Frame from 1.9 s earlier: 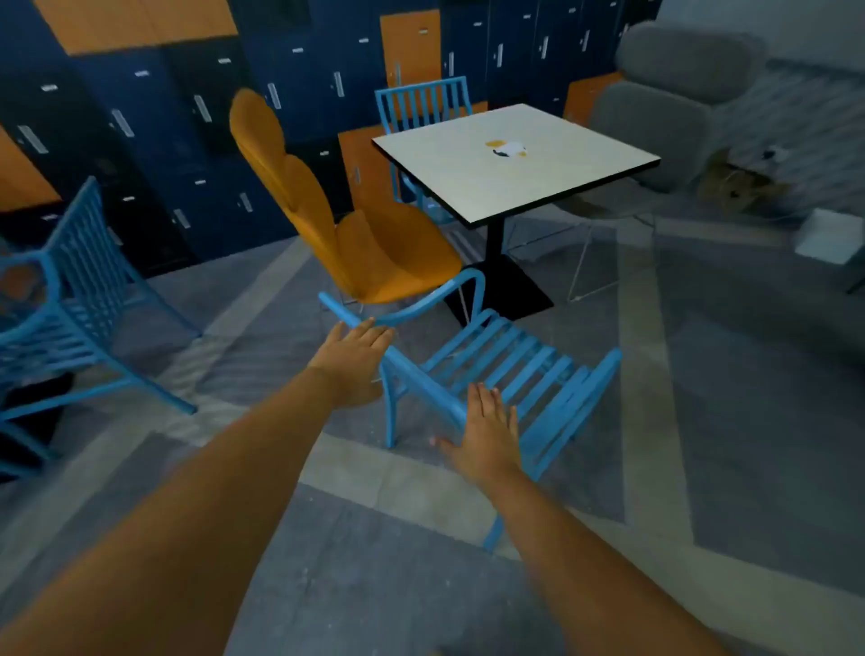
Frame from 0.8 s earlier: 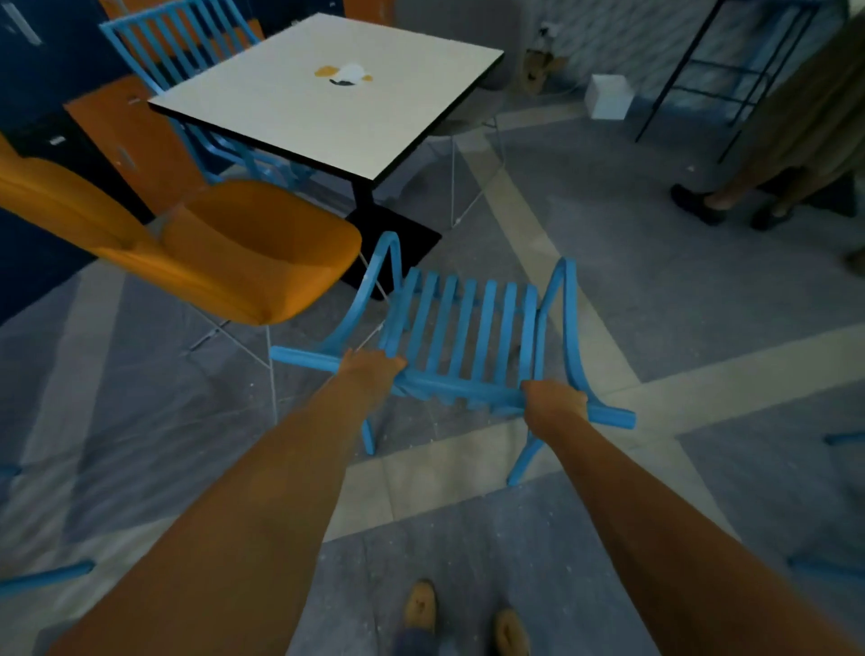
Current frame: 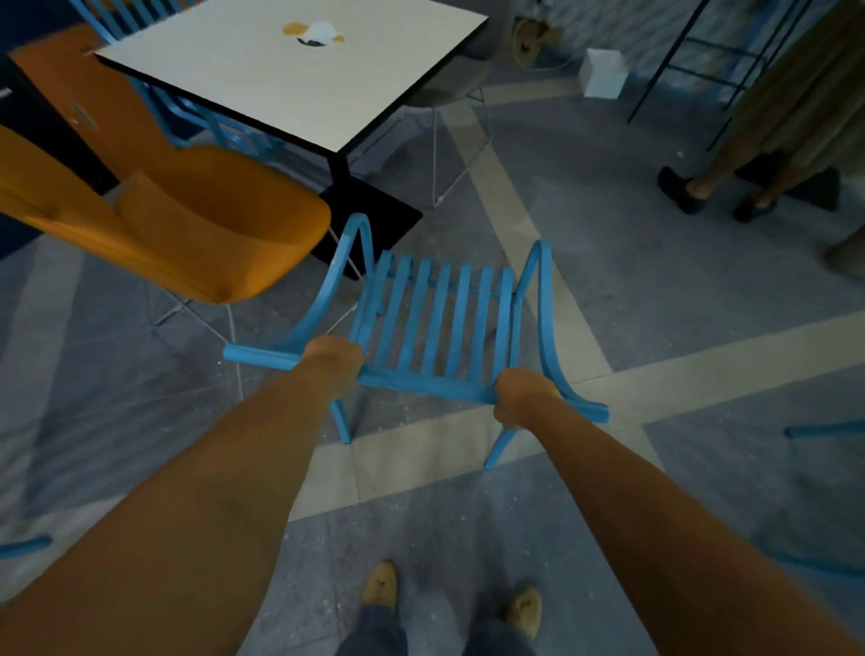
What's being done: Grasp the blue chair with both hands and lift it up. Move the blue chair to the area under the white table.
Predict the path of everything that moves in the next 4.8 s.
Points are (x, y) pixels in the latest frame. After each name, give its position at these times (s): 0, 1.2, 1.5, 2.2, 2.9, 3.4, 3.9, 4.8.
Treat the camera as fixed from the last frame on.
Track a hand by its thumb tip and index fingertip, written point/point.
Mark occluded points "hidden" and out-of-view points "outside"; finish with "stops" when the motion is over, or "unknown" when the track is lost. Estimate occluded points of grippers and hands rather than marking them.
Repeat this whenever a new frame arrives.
blue slatted armchair: (432, 345) (603, 275) (641, 262) (729, 222) (760, 226) (762, 225) (749, 227) (677, 179)
left hand: (345, 378)/(343, 368) (573, 319)/(559, 320) (628, 310)/(612, 312) (736, 270)/(716, 273) (791, 273)/(771, 277) (785, 294)/(758, 298) (778, 295)/(753, 301) (687, 238)/(672, 247)
right hand: (504, 403)/(506, 393) (683, 273)/(673, 268) (718, 252)/(705, 250) (786, 199)/(771, 198) (823, 201)/(804, 202) (827, 192)/(813, 185) (825, 191)/(811, 191) (743, 144)/(726, 150)

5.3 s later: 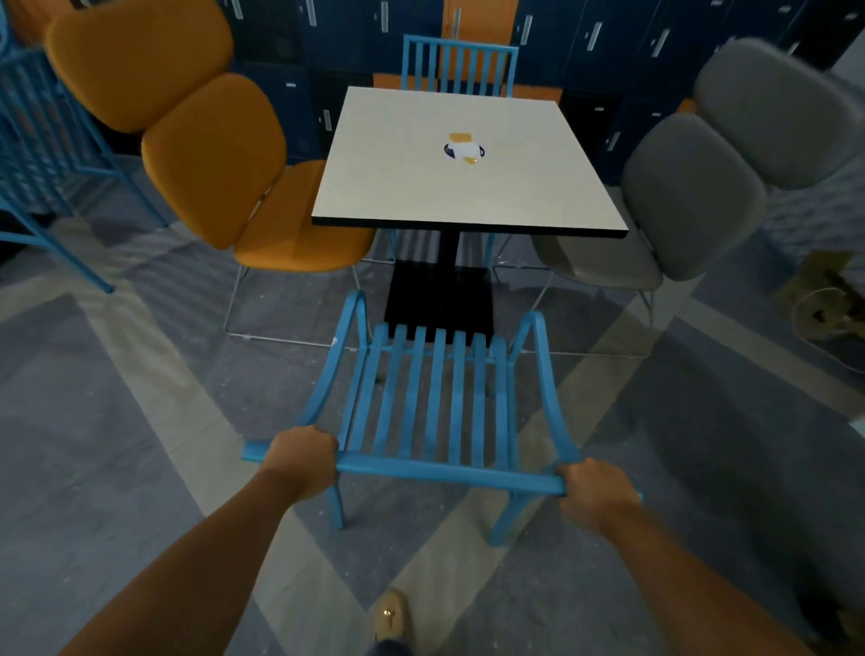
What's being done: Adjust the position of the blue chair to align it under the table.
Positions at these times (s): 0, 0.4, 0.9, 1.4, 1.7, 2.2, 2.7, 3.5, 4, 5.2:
blue slatted armchair: (432, 417) (436, 360) (450, 338) (453, 331) (447, 331) (444, 306) (450, 296) (457, 316) (461, 315) (458, 322)
left hand: (324, 460)/(326, 456) (341, 394)/(346, 394) (368, 377)/(369, 379) (371, 365)/(368, 365) (365, 364)/(363, 364) (365, 330)/(363, 331) (376, 320)/(373, 320) (377, 356)/(379, 354) (383, 363)/(384, 360) (360, 356)/(359, 357)
right hand: (562, 492)/(555, 479) (549, 423)/(550, 418) (569, 393)/(567, 391) (570, 382)/(568, 381) (561, 388)/(562, 386) (555, 359)/(554, 357) (562, 340)/(562, 337) (568, 379)/(567, 377) (563, 372)/(560, 369) (584, 372)/(574, 370)

